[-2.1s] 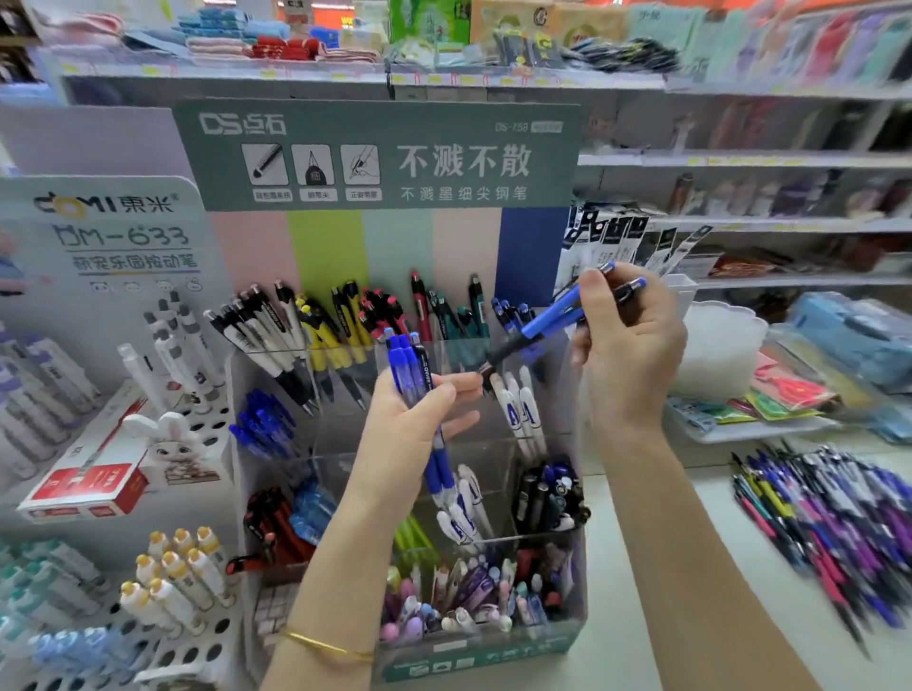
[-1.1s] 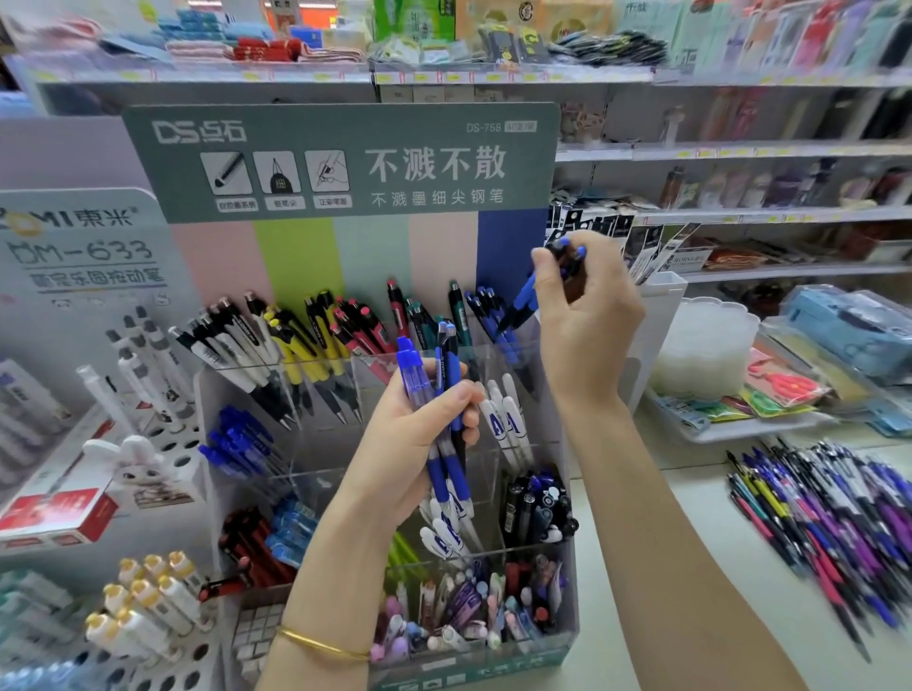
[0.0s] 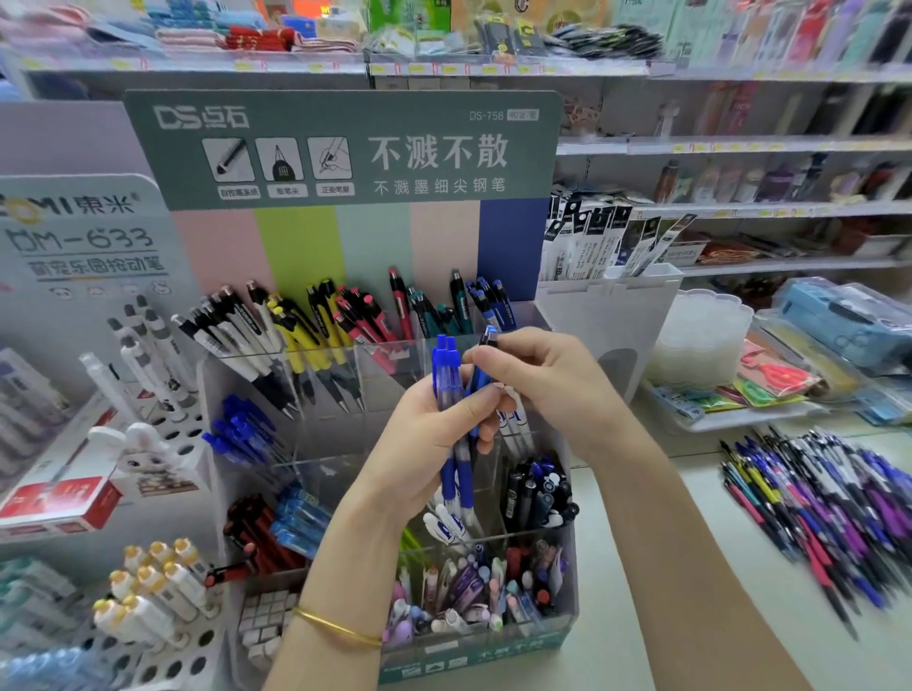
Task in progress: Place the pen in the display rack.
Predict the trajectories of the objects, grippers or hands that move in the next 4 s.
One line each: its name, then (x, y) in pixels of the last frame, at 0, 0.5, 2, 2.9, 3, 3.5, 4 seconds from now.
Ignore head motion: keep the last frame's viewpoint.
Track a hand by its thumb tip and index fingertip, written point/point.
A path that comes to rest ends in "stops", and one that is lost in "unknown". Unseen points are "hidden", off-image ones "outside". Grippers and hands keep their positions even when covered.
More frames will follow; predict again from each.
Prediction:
blue and black pens: (482, 378) (555, 262) hidden hidden hidden hidden hidden
bunch of translucent blue pens: (452, 425) (430, 436) (406, 454) (268, 419) (267, 420) (248, 429) (236, 426)
left hand: (496, 389)/(505, 389) (469, 394)/(481, 388) (436, 411)/(447, 388) (241, 493)/(255, 470) (249, 498)/(265, 475) (244, 507)/(260, 491) (205, 516)/(222, 499)
right hand: (477, 348)/(472, 369) (573, 220)/(566, 228) (385, 413)/(385, 413) (254, 408)/(272, 411) (254, 413)/(271, 412) (215, 453)/(259, 407) (232, 431)/(270, 387)

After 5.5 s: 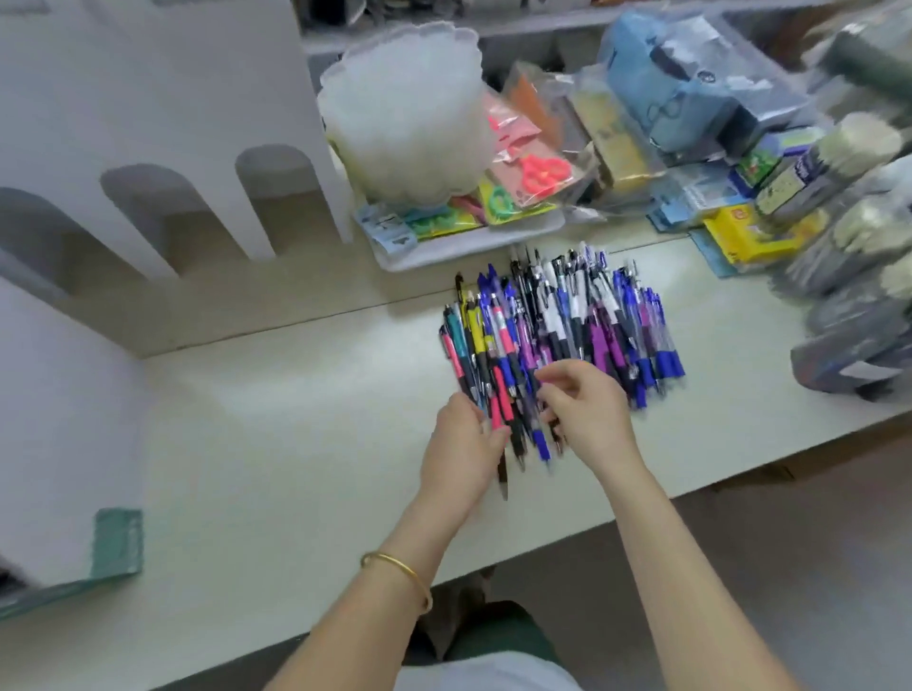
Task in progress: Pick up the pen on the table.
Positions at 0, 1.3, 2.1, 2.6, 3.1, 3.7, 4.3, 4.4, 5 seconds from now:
bunch of assorted pens with black grips: (475, 363) (470, 354) (472, 348) (474, 348) (475, 347) (471, 348) (464, 347) stops
left hand: (498, 417)/(481, 417) (463, 327)/(419, 341) (469, 349)/(424, 327) (481, 340)/(426, 317) (489, 343)/(424, 312) (496, 355)/(425, 313) (474, 342)/(415, 313) (472, 341)/(414, 312) (467, 326)/(414, 314)
right hand: (549, 386)/(536, 373) (498, 329)/(498, 332) (508, 329)/(495, 329) (526, 322)/(509, 332) (529, 309)/(509, 316) (526, 309)/(506, 318) stops

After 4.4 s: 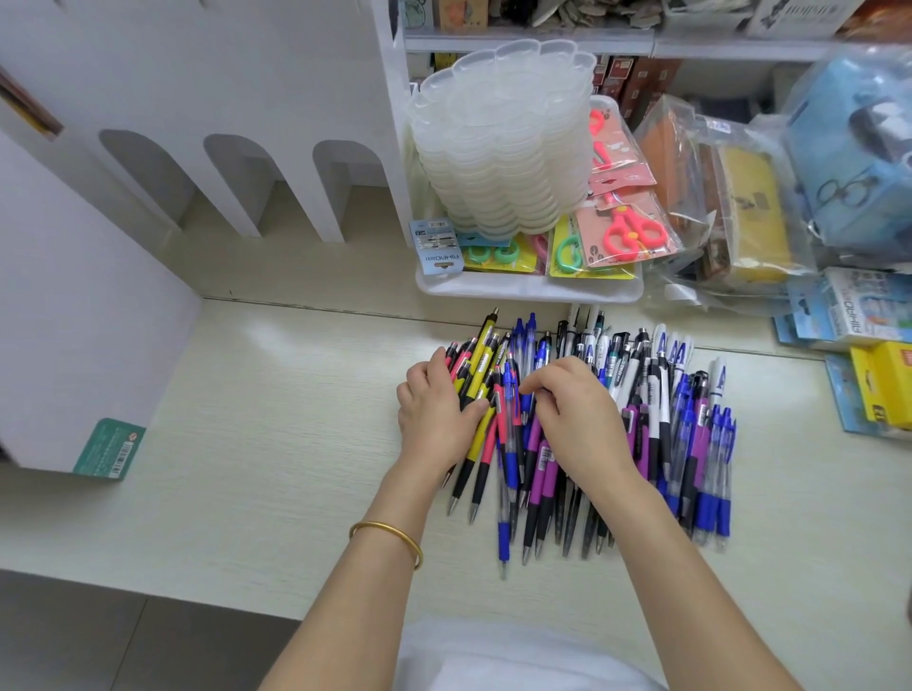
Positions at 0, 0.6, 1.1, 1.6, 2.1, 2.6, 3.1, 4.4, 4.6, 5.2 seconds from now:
bunch of assorted pens with black grips: (470, 395) (468, 388) (468, 386) (468, 384) (468, 384) (466, 383) (477, 381) (389, 339) (416, 334) (458, 329)
teal and black pen: hidden hidden hidden hidden hidden hidden hidden (361, 347) (390, 348) hidden
left hand: (481, 392)/(435, 340) (481, 375)/(433, 341) (475, 367)/(434, 341) (490, 384)/(435, 335) (497, 384)/(439, 346) (482, 383)/(440, 358) (493, 390)/(466, 375) (430, 349)/(403, 324) (462, 354)/(427, 313) (507, 387)/(493, 327)
right hand: (544, 385)/(521, 384) (541, 389)/(518, 387) (544, 387)/(521, 387) (536, 389)/(515, 386) (545, 389)/(522, 388) (543, 388)/(519, 385) (544, 388)/(519, 386) (473, 394)/(449, 404) (487, 369)/(416, 371) (505, 327)/(460, 314)

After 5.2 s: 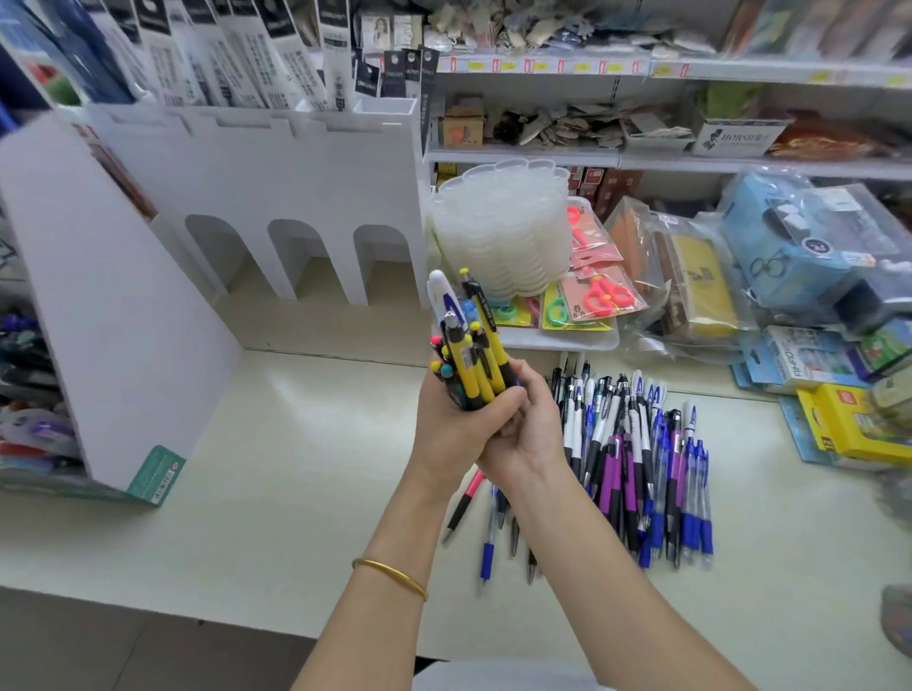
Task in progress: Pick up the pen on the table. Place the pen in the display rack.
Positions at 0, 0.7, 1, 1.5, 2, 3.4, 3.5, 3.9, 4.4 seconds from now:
bunch of assorted pens with black grips: (473, 359) (507, 366) (485, 350) (337, 435) outside outside outside outside outside
yellow and black pens: hidden hidden hidden (369, 409) (9, 454) outside outside outside hidden
yellow and black pens: hidden hidden hidden (284, 412) outside outside outside outside outside
light blue pen: hidden hidden hidden (342, 395) hidden outside outside outside hidden
white pen with blue clip: (450, 313) (503, 343) (468, 314) (321, 387) outside outside outside outside outside
left hand: (513, 402)/(502, 354) (556, 393)/(563, 357) (536, 374)/(541, 356) (385, 425)/(388, 400) (38, 479)/(38, 444) outside outside outside outside
right hand: (510, 359)/(473, 351) (534, 375)/(510, 360) (514, 370)/(492, 366) (358, 380)/(367, 384) outside outside outside outside outside

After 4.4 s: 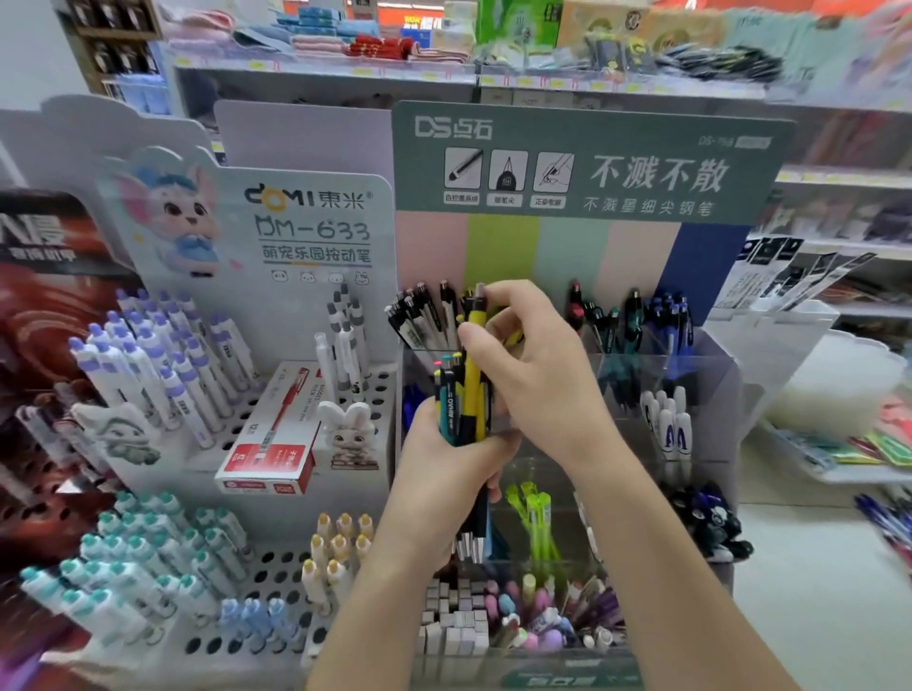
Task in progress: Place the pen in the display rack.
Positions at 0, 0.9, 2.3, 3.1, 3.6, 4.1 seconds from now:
bunch of assorted pens with black grips: (463, 427) (456, 409) (419, 422) (445, 441) (430, 423) (417, 407)
yellow and black pens: (475, 378) (497, 417) (474, 320) (496, 340) stops
yellow and black pens: hidden (450, 394) (413, 415) (455, 433) (473, 424) (539, 292)
white pen with blue clip: (453, 373) (462, 365) (434, 400) (433, 379) (431, 366) (423, 385)
teal and black pen: (447, 420) (438, 402) (396, 416) (433, 420) (417, 405) (401, 392)
left hand: (518, 439)/(503, 415) (488, 380)/(487, 362) (459, 397)/(456, 375) (499, 408)/(489, 390) (458, 371)/(495, 383) (455, 386)/(447, 361)
right hand: (459, 316)/(464, 295) (473, 359)/(486, 373) (472, 329)/(485, 285) (438, 378)/(432, 359) (468, 370)/(471, 358) (567, 250)/(572, 235)

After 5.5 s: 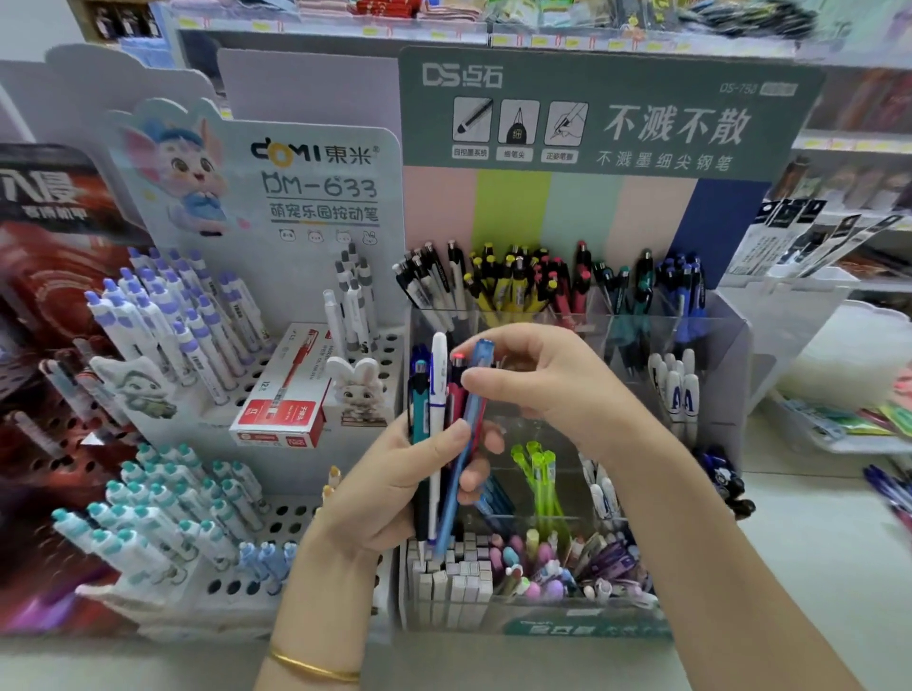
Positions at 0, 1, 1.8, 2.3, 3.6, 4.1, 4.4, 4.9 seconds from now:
bunch of assorted pens with black grips: (439, 442) (416, 461) (530, 492) (565, 495) (593, 389) (575, 370) (571, 370) (587, 382)
light blue pen: (465, 442) (512, 449) hidden hidden hidden hidden hidden hidden
white pen with blue clip: (436, 420) (409, 439) (552, 431) (672, 463) hidden hidden hidden hidden
teal and black pen: (420, 435) (397, 462) (522, 483) (548, 492) (679, 266) (632, 293) (622, 299) (641, 277)
left hand: (486, 423)/(496, 410) (452, 448)/(459, 413) (581, 493)/(584, 485) (605, 487)/(612, 465) (627, 360)/(631, 358) (608, 342)/(621, 342) (603, 345)/(615, 342) (621, 352)/(627, 387)
right hand: (461, 371)/(454, 355) (509, 415)/(510, 407) (545, 407)/(550, 395) (669, 435)/(685, 415) (667, 252)/(678, 239) (614, 282)/(654, 276) (633, 273)/(645, 285) (588, 321)/(570, 336)

